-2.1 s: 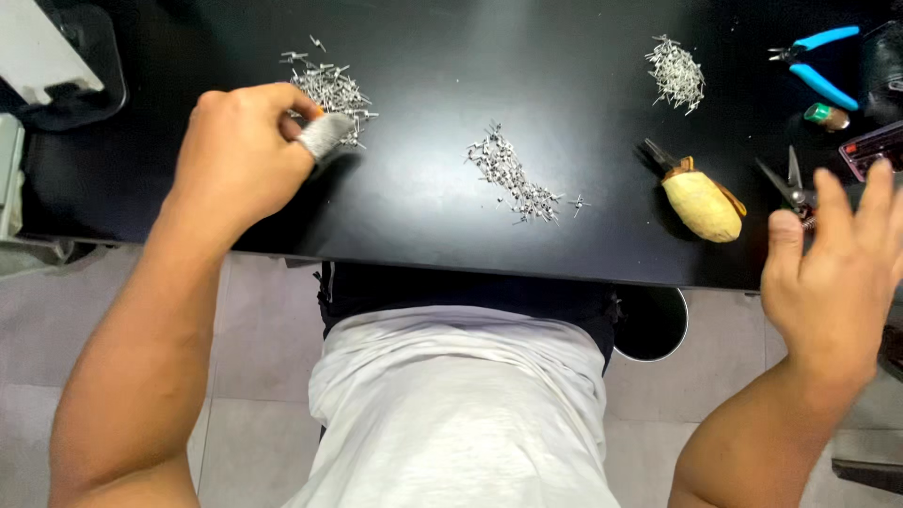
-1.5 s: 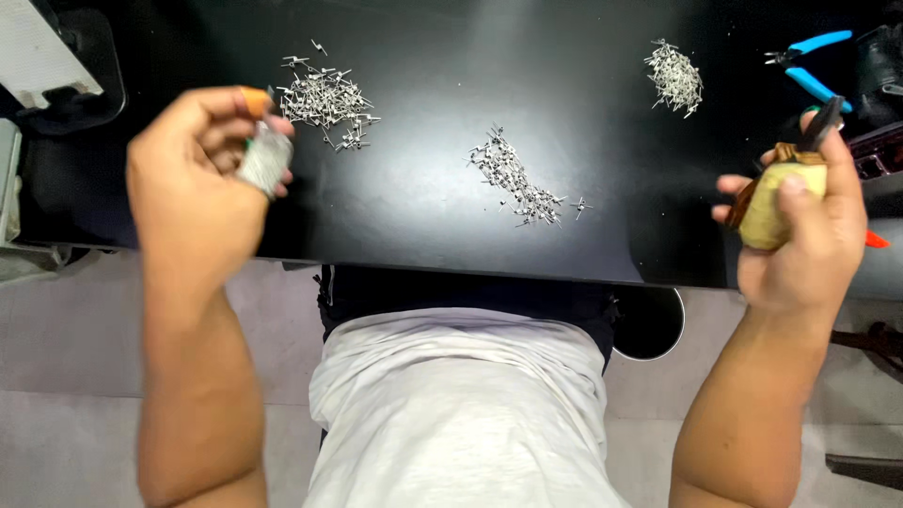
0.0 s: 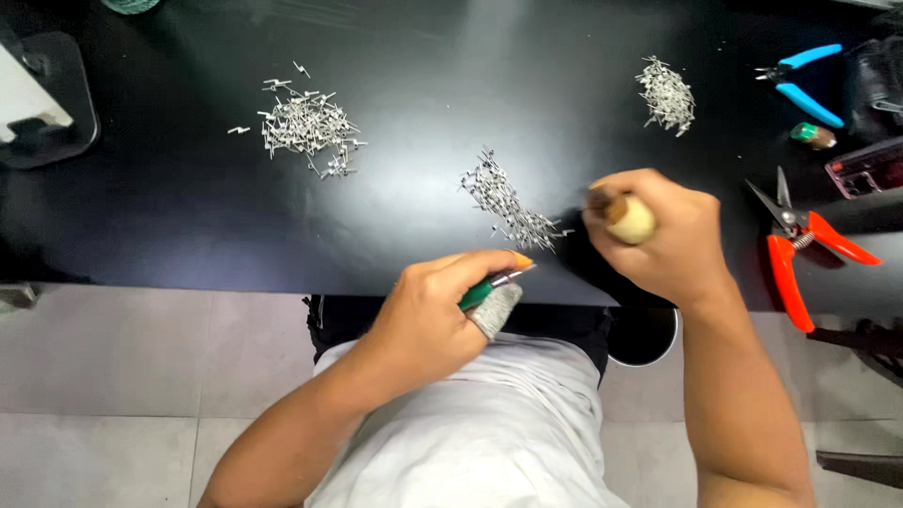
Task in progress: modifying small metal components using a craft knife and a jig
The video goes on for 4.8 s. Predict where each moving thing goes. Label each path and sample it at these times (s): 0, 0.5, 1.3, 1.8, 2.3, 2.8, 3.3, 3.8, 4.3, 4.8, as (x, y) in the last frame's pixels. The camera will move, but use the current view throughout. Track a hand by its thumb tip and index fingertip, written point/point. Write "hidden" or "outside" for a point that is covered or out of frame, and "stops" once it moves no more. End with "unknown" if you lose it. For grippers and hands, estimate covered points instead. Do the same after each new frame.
pliers with yellow padded handle: (625, 216) (646, 264) (568, 330) (552, 373) (549, 370) (545, 374) (542, 370) stops
green-handled pin jig: (480, 292) (473, 296) (463, 302) (470, 335) (461, 335) (453, 334) (457, 318) (460, 326) (463, 340) (465, 354)
small metal spring: hidden hidden (513, 275) (522, 308) (525, 301) (512, 310) (503, 294) (509, 305) (504, 302) (498, 305)
left hand: (510, 288)/(527, 266) (488, 299)/(550, 256) (506, 296)/(514, 275) (511, 334)/(526, 307) (477, 303)/(510, 296) (502, 329)/(514, 317) (459, 331)/(502, 300) (469, 336)/(508, 311) (444, 349)/(498, 310) (447, 337)/(494, 313)
right hand: (587, 222)/(595, 198) (589, 278)/(614, 247) (545, 348)/(561, 279) (529, 382)/(532, 322) (527, 377)/(535, 319) (526, 375)/(529, 325) (523, 382)/(520, 322) (522, 375)/(519, 320) (525, 377)/(522, 318) (522, 378)/(514, 319)

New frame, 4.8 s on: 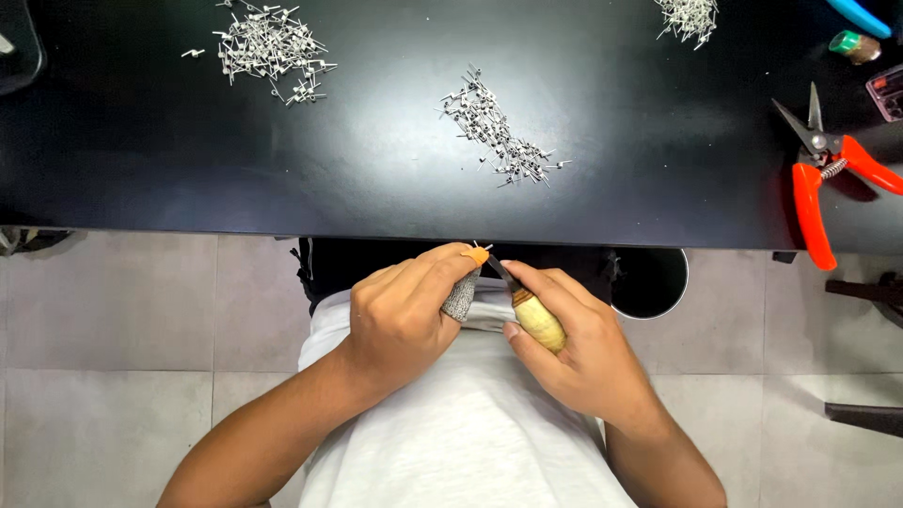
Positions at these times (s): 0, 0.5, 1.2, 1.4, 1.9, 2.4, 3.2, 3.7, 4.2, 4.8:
pliers with yellow padded handle: (533, 313) (532, 330) (566, 321) (566, 360) (549, 373) (553, 365) (584, 163) (621, 243) (561, 285) (531, 309)
green-handled pin jig: (450, 302) (453, 317) hidden hidden hidden hidden (300, 144) (375, 212) (440, 270) (440, 273)
small metal spring: (483, 247) hidden hidden hidden (477, 397) (473, 390) hidden hidden hidden hidden
small metal spring: (560, 164) (560, 164) (560, 164) (560, 164) (560, 164) (560, 164) hidden hidden (495, 236) (495, 241)
left hand: (429, 283)/(477, 255) (473, 269)/(475, 275) (464, 363)/(470, 340) (463, 393)/(451, 384) (462, 395)/(454, 392) (461, 394)/(446, 384) (328, 124)/(313, 62) (506, 274)/(543, 271) (487, 263)/(499, 235) (477, 269)/(498, 237)
right hand: (511, 326)/(503, 264) (514, 336)/(501, 281) (566, 346)/(545, 305) (554, 367)/(533, 359) (532, 373)/(514, 366) (541, 375)/(522, 357) (568, 161)/(565, 151) (548, 266)/(585, 220) (527, 301)/(553, 215) (504, 317)/(508, 255)

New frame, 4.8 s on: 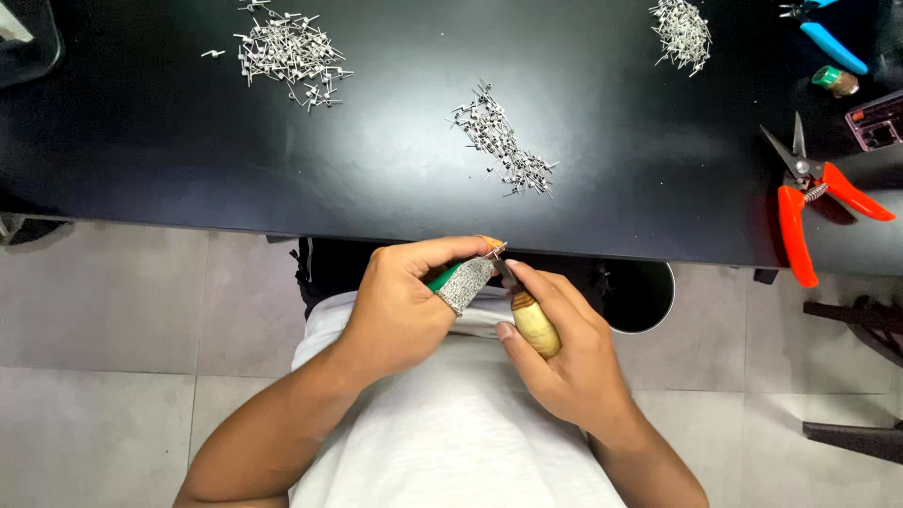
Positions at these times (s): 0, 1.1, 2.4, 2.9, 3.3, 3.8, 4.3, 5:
pliers with yellow padded handle: (531, 317) (529, 314) (528, 319) (536, 318) (533, 320) (527, 334) (573, 330) (550, 390)
small metal spring: (497, 250) (497, 239) (493, 255) (487, 247) (478, 262) hidden hidden (459, 419)
left hand: (480, 277)/(501, 246) (433, 274)/(487, 236) (442, 293)/(493, 263) (437, 278)/(478, 258) (459, 290)/(461, 253) (472, 280)/(474, 264) (466, 378)/(467, 340) (440, 425)/(428, 416)
right hand: (504, 325)/(510, 263) (502, 324)/(507, 263) (503, 329)/(505, 270) (508, 329)/(508, 270) (509, 332)/(502, 274) (512, 338)/(505, 278) (566, 355)/(547, 315) (539, 370)/(516, 373)

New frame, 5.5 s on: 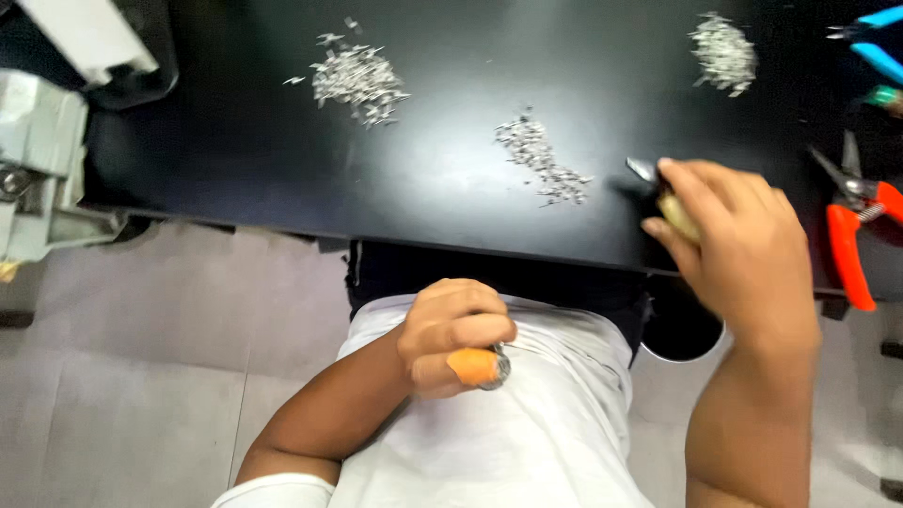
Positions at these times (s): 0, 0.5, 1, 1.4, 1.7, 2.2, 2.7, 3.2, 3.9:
pliers with yellow padded handle: (673, 209) (715, 185) (715, 185) (715, 185) (715, 185) (715, 185) (694, 172) (572, 190) (582, 152)
red-handled snips: (862, 202) (874, 207) (572, 279) (563, 280) (564, 281) (850, 202) (841, 187) stops
green-handled pin jig: hidden (498, 284) (518, 292) (521, 294) (523, 294) (349, 143) (372, 148) (404, 178) (404, 181)
left hand: (492, 360)/(490, 353) (496, 232)/(507, 231) (517, 234)/(534, 242) (530, 253)/(534, 242) (527, 251)/(535, 243) (379, 121)/(381, 113) (403, 131)/(392, 86) (435, 170)/(424, 124) (436, 166)/(422, 127)
right hand: (653, 222)/(666, 169) (853, 224)/(897, 182) (566, 321)/(584, 245) (556, 316)/(574, 248) (558, 314)/(571, 251) (825, 224)/(880, 178) (672, 191)/(673, 128) (581, 213)/(555, 181) (547, 189)/(556, 144)

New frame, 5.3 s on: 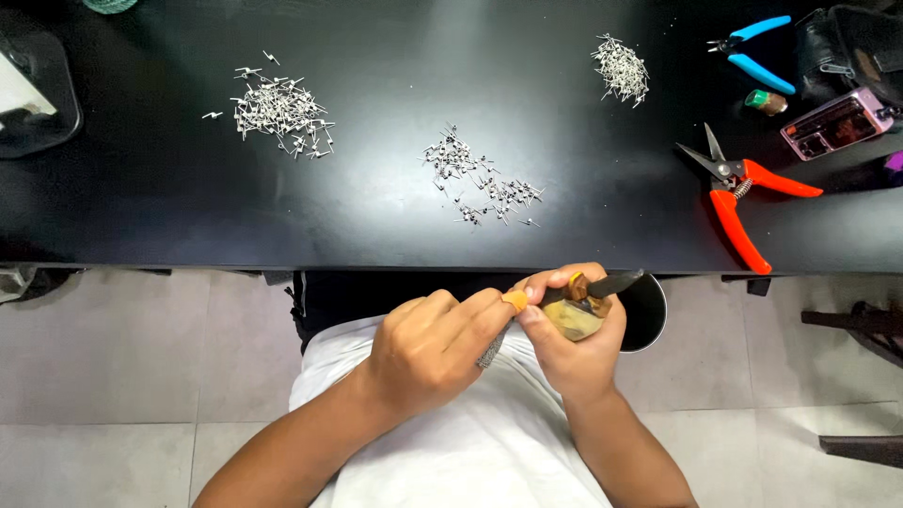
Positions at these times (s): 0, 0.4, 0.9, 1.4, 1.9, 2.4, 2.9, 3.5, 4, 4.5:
pliers with yellow padded handle: (581, 308) (523, 329) (517, 333) (517, 338) (515, 335) (514, 336) (521, 332) (520, 344) (523, 327) (543, 371)
green-handled pin jig: hidden (430, 292) (437, 298) (426, 300) (428, 290) (435, 300) (440, 316) (445, 336) hidden hidden
small metal spring: hidden (475, 261) (484, 271) (482, 273) (475, 264) (482, 274) (475, 271) hidden hidden (466, 398)
left hand: (482, 301)/(517, 299) (468, 284)/(478, 260) (475, 293)/(487, 266) (468, 295)/(483, 287) (431, 302)/(474, 274) (423, 320)/(476, 282) (439, 295)/(468, 278) (463, 288)/(469, 296) (451, 304)/(453, 294) (456, 399)/(446, 405)
right hand: (519, 306)/(552, 284) (497, 342)/(502, 281) (496, 343)/(495, 286) (502, 342)/(499, 289) (497, 348)/(492, 289) (498, 347)/(493, 293) (498, 345)/(494, 288) (501, 354)/(489, 303) (523, 328)/(504, 289) (534, 377)/(511, 372)

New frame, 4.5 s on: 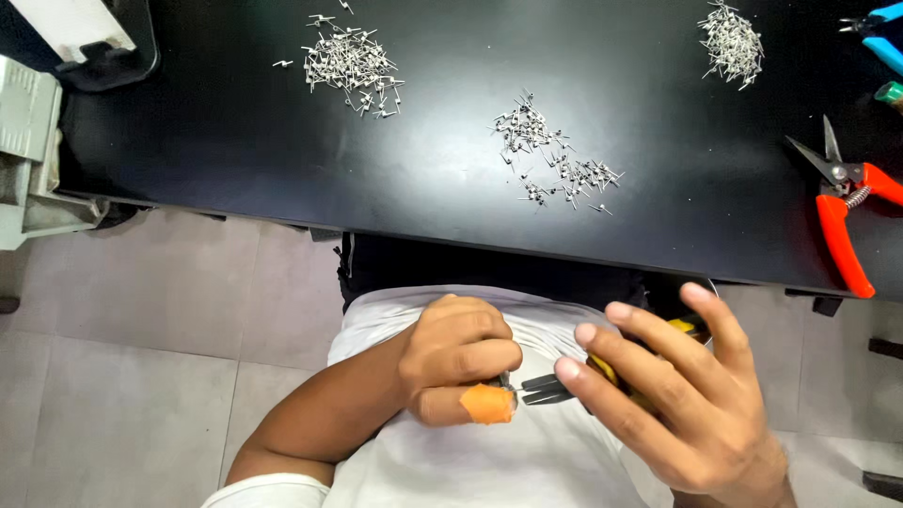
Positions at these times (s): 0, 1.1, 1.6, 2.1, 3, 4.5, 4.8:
pliers with yellow padded handle: (604, 375) (739, 189) (739, 189) (739, 189) (739, 189) (672, 263) (652, 286)
red-handled snips: (845, 185) (848, 184) (662, 316) (564, 291) (850, 196) (856, 190) (856, 190)
green-handled pin jig: hidden (483, 275) (517, 298) (519, 300) (322, 113) hidden hidden
left hand: (506, 390)/(493, 394) (481, 222)/(495, 214) (517, 236)/(530, 243) (530, 259)/(535, 248) (374, 89)/(346, 94) (541, 264)/(573, 266) (542, 271)/(572, 276)
right hand: (593, 379)/(567, 370) (815, 224)/(870, 162) (641, 357)/(684, 268) (560, 336)/(583, 261) (821, 223)/(885, 177) (603, 266)/(646, 232) (585, 286)/(623, 261)

